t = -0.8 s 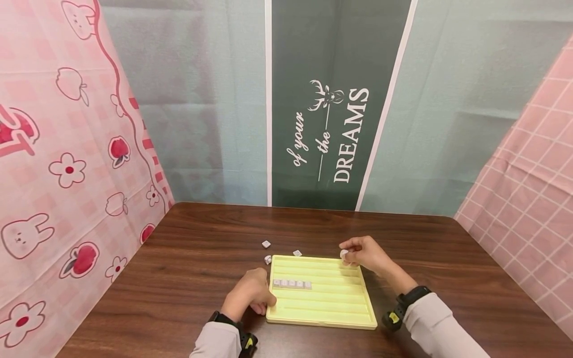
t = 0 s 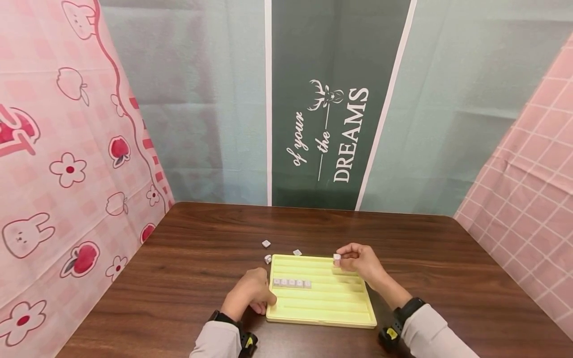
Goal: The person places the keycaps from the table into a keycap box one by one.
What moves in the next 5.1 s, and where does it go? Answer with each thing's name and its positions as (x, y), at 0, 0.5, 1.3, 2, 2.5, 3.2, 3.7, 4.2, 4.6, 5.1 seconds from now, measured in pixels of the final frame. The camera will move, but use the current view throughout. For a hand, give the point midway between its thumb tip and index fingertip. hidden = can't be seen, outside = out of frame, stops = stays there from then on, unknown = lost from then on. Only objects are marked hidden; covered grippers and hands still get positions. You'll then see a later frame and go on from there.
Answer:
small white keycap: (337, 257) (334, 261) (327, 270) (318, 282) stops
left hand: (272, 304) (272, 304) (272, 303) (272, 303) (272, 303) (272, 303) (272, 298) (274, 288) (274, 284) (279, 277)
right hand: (343, 262) (340, 266) (335, 277) (326, 288) (324, 291) (323, 290) (326, 286) (328, 279) (335, 285) (351, 290)

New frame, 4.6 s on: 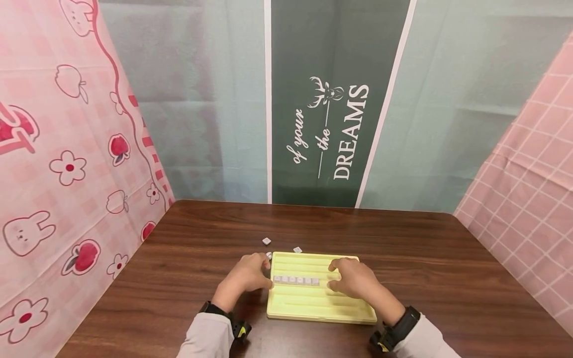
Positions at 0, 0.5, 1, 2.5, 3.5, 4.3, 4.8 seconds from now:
left hand: (274, 281) (280, 274) (279, 266) (274, 255) (277, 261) (269, 261) (274, 257)
right hand: (335, 282) (351, 287) (368, 285) (376, 306) stops

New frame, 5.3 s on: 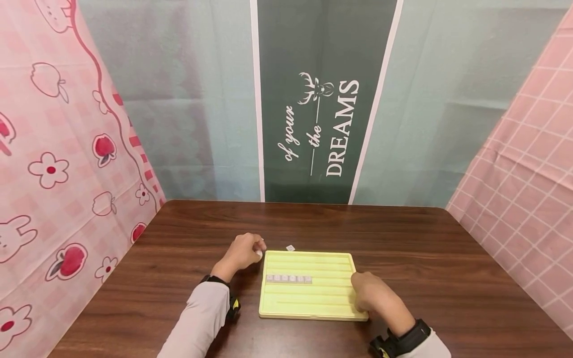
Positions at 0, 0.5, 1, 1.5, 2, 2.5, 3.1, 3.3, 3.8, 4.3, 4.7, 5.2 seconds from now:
small white keycap: (260, 253) (259, 255) (262, 256) (266, 257) (268, 258) (270, 258) (286, 263) (290, 264) (301, 270) (311, 273) (315, 274) (319, 279)
left hand: (266, 254) (265, 258) (268, 261) (272, 263) (273, 263) (276, 263) (291, 270) (295, 271) (306, 276) (316, 280) (322, 281) (324, 285)

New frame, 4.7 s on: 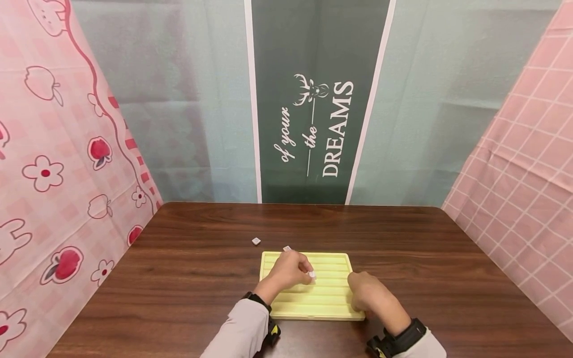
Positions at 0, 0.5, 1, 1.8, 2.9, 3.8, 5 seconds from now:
left hand: (318, 281) (320, 285) (318, 286) (318, 287) (318, 286) (321, 277) (304, 256)

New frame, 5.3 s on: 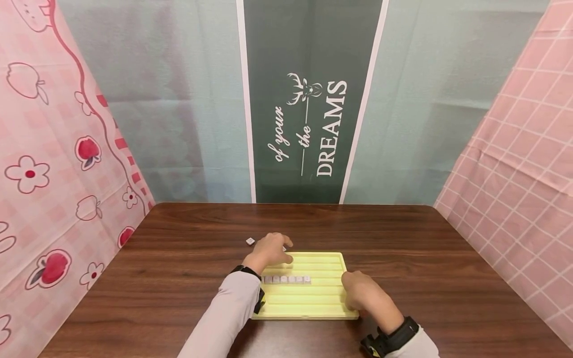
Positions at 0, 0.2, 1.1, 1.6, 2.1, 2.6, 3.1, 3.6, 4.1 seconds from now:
left hand: (297, 256) (299, 257) (285, 251) (287, 245) (289, 246) (287, 249) (288, 250) (292, 254) (294, 252)

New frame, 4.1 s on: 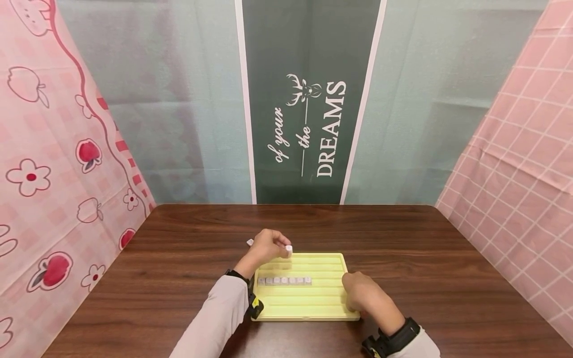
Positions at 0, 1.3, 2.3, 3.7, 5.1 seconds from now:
small white keycap: (289, 249) (301, 259) (312, 268) (316, 280) (315, 281)
left hand: (295, 253) (308, 265) (318, 275) (322, 287) (321, 278)

